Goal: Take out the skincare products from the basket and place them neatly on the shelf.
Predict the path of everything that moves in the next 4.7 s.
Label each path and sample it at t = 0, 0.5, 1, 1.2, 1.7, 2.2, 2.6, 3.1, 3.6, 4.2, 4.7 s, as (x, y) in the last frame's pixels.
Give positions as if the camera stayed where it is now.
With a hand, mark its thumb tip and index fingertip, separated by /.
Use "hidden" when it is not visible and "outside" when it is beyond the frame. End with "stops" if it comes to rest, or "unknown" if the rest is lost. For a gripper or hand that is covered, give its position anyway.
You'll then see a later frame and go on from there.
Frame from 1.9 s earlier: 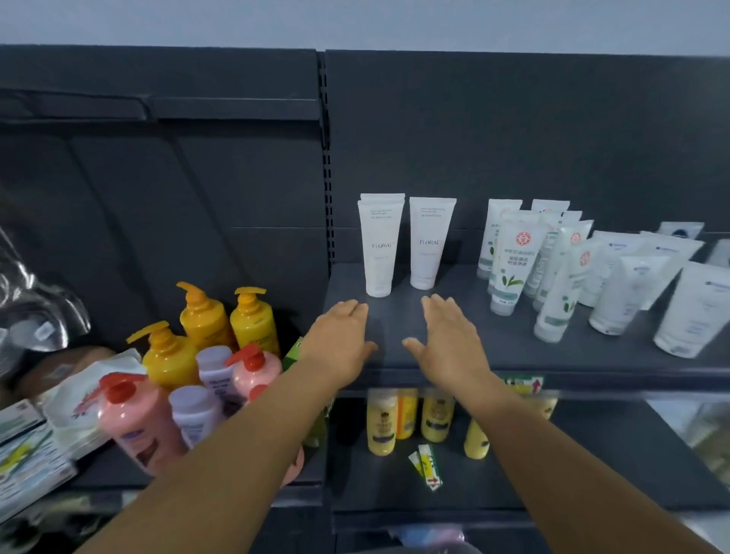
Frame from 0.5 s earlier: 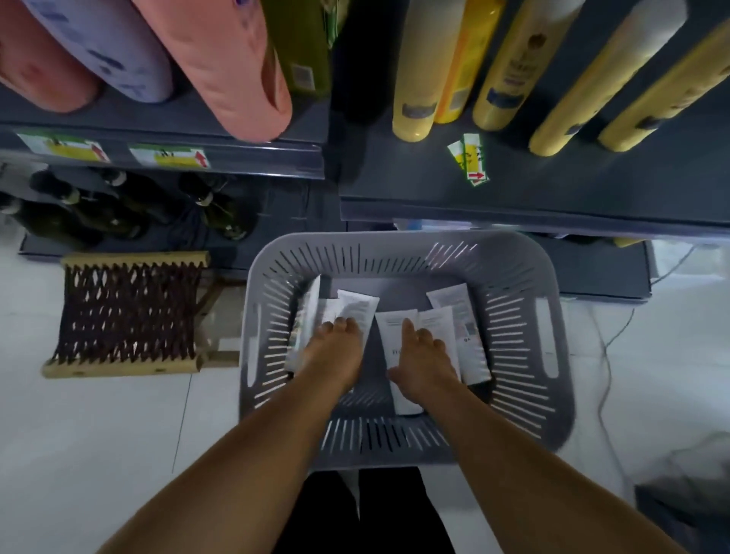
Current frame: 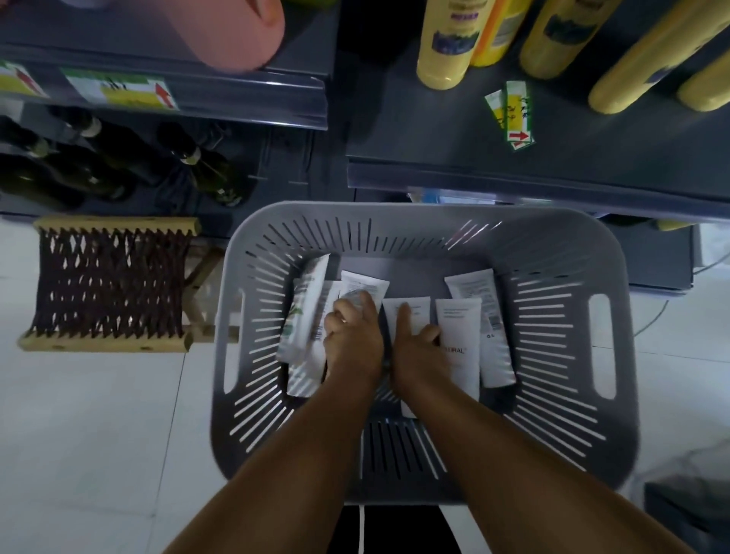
white Floral cleanser tube: (358, 311) (374, 293) (418, 298) hidden hidden hidden hidden hidden hidden hidden hidden
white Floral cleanser tube: (408, 340) (434, 315) outside hidden hidden hidden hidden hidden hidden hidden hidden
white Floral cleanser tube: (460, 346) (460, 346) (460, 346) (460, 346) (460, 346) (460, 346) (460, 346) (460, 346) (460, 346) (460, 346) (417, 355)
white Floral cleanser tube: (489, 326) (489, 326) (489, 326) (489, 326) (489, 326) (489, 326) (489, 326) (489, 326) (489, 326) (489, 326) (453, 303)
left hand: (364, 335)/(357, 294) (375, 324)/(339, 260) (428, 335)/(344, 206) unknown
right hand: (390, 359)/(409, 302) (420, 331)/(453, 256) (523, 310)/outside unknown

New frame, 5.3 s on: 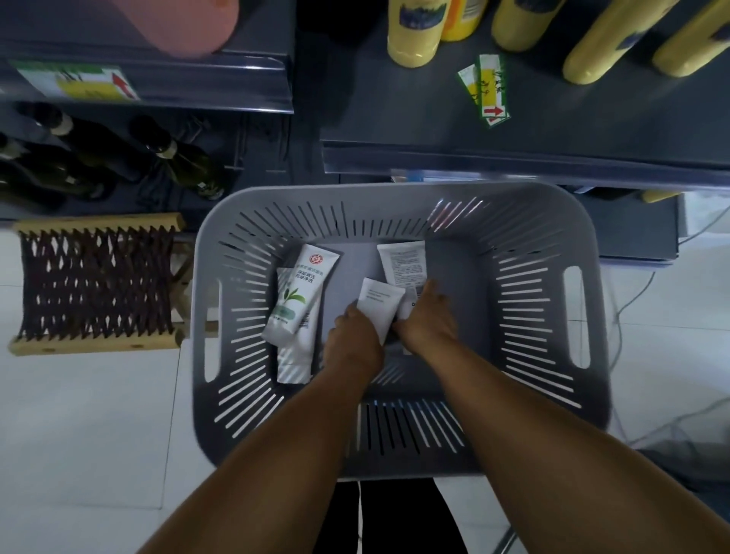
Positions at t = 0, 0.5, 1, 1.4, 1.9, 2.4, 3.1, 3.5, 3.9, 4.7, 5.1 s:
white Floral cleanser tube: (376, 312) (376, 236) hidden hidden hidden hidden hidden hidden hidden hidden hidden
white Floral cleanser tube: (406, 278) (455, 242) hidden hidden hidden hidden hidden hidden hidden hidden hidden
white Floral cleanser tube: (297, 346) (297, 346) (297, 346) (297, 346) (297, 346) (297, 346) (297, 346) (297, 346) (297, 346) (281, 305) (310, 311)
white tube with red logo and green leaves: (300, 294) (300, 294) (300, 294) (300, 294) (300, 294) (300, 294) (300, 294) (300, 294) (300, 294) (359, 288) (366, 289)
left hand: (383, 346)/(351, 303) (403, 308)/(342, 250) unknown
right hand: (396, 304)/(424, 283) (423, 312)/(478, 259) unknown

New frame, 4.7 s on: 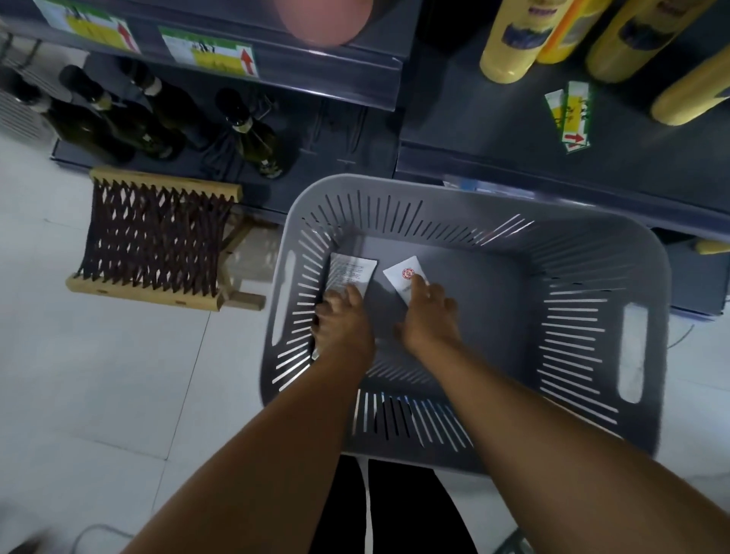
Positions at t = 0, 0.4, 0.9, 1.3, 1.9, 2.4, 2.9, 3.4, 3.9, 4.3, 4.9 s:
white Floral cleanser tube: (346, 288) (366, 299) (440, 320) hidden hidden hidden hidden hidden hidden hidden hidden
white tube with red logo and green leaves: (409, 286) (416, 287) (497, 275) hidden hidden hidden hidden hidden hidden hidden hidden
left hand: (357, 334)/(344, 282) (366, 320)/(355, 278) (428, 323)/(412, 248) unknown
right hand: (403, 322)/(417, 275) (420, 317)/(432, 271) (459, 317)/(511, 262) unknown

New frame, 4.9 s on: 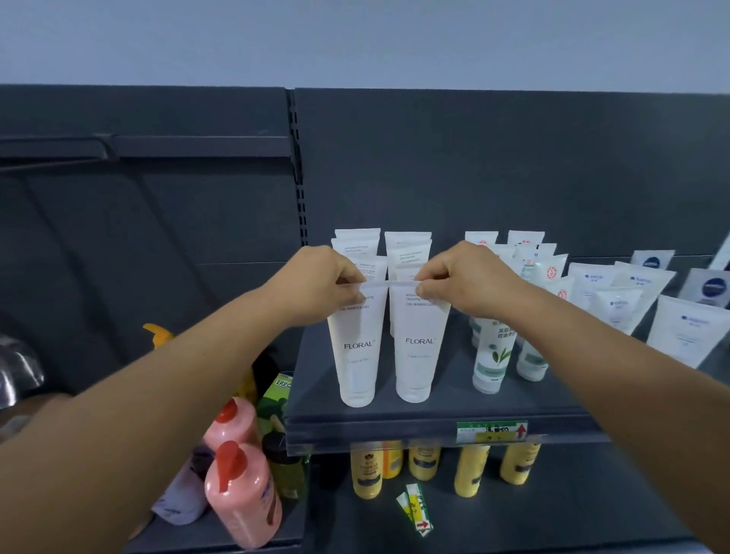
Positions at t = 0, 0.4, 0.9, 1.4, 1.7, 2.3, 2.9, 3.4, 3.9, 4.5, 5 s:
white Floral cleanser tube: (373, 268) (373, 268) (358, 280) (356, 279) (361, 275) (361, 275) (350, 277) stops
white Floral cleanser tube: (405, 274) (405, 274) (422, 279) (409, 278) (412, 278) (418, 275) (406, 274) stops
left hand: (362, 291)/(359, 293) (353, 254)/(360, 246) (377, 251)/(346, 269) (368, 263)/(371, 262) (357, 259)/(367, 253) (356, 261)/(358, 257) (352, 253)/(353, 255) (350, 236)/(354, 234) (342, 240)/(347, 241) (341, 221)/(342, 226) (346, 229)/(347, 231)
right hand: (419, 286)/(415, 293) (429, 252)/(418, 247) (422, 262)/(417, 263) (418, 251)/(400, 264) (406, 263)/(398, 265) (418, 260)/(418, 262) (405, 254)/(408, 260) (412, 247)/(405, 246) (408, 241)/(408, 245) (412, 220)/(408, 220) (405, 227)/(403, 232)

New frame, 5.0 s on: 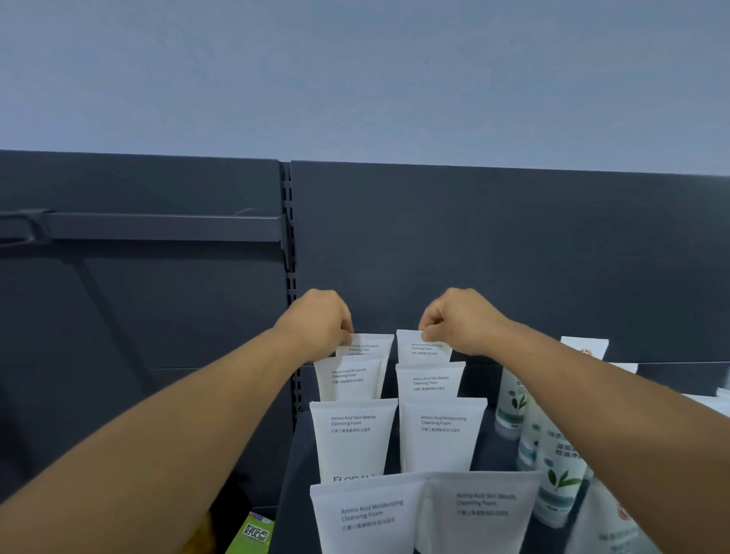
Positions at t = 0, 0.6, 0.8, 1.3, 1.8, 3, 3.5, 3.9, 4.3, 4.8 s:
white tube with red logo and green leaves: (607, 528) (607, 528) (607, 528) (607, 528) (607, 528) (607, 528) outside (584, 545) (588, 549) (596, 552)
white tube with red logo and green leaves: (665, 552) (665, 552) (665, 552) (665, 552) (665, 552) (665, 552) (688, 537) (684, 533) (679, 548) outside
left hand: (348, 333)/(350, 334) (336, 328)/(340, 331) (336, 329)/(339, 332) (332, 330)/(339, 331) (338, 326)/(327, 322) unknown
right hand: (427, 331)/(424, 336) (420, 328)/(417, 338) (420, 329)/(416, 337) (417, 329)/(412, 337) (411, 313)/(414, 293) outside outside/(687, 443) (705, 469)/(705, 487) (704, 474)/(703, 491) (718, 480)/(727, 486)

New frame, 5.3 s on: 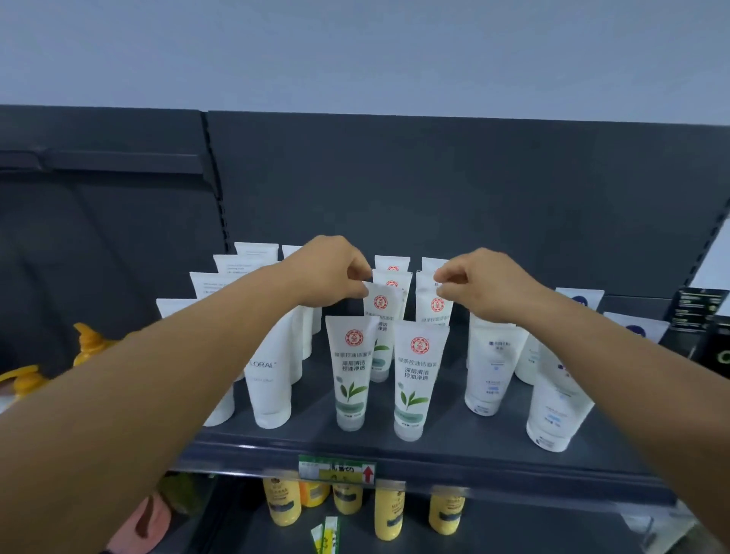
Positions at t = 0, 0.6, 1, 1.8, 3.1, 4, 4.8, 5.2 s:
white tube with red logo and green leaves: (382, 326) (376, 323) (360, 309) stops
white tube with red logo and green leaves: (433, 308) (428, 308) (410, 308) (418, 311) stops
white tube with red logo and green leaves: (394, 282) (394, 282) (394, 282) (391, 299) (365, 283) stops
white tube with red logo and green leaves: (392, 264) (392, 264) (392, 264) (392, 264) (392, 264) (384, 275) (371, 267) (373, 262)
white tube with red logo and green leaves: (433, 264) (433, 264) (433, 264) (433, 264) (433, 264) (429, 269) (412, 268) (414, 264)
left hand: (369, 286)/(371, 279) (374, 292)/(371, 288) (359, 292)/(354, 289) (386, 271)/(388, 264) (363, 270)/(360, 270) (380, 257)/(379, 255) (365, 256)/(365, 252) (377, 245)/(363, 248)
right hand: (440, 285)/(442, 286) (429, 291)/(428, 294) (411, 293)/(410, 296) (448, 270)/(442, 270) (407, 275)/(411, 278) (430, 258)/(427, 262) (411, 255)/(407, 257) (434, 245)/(440, 245)

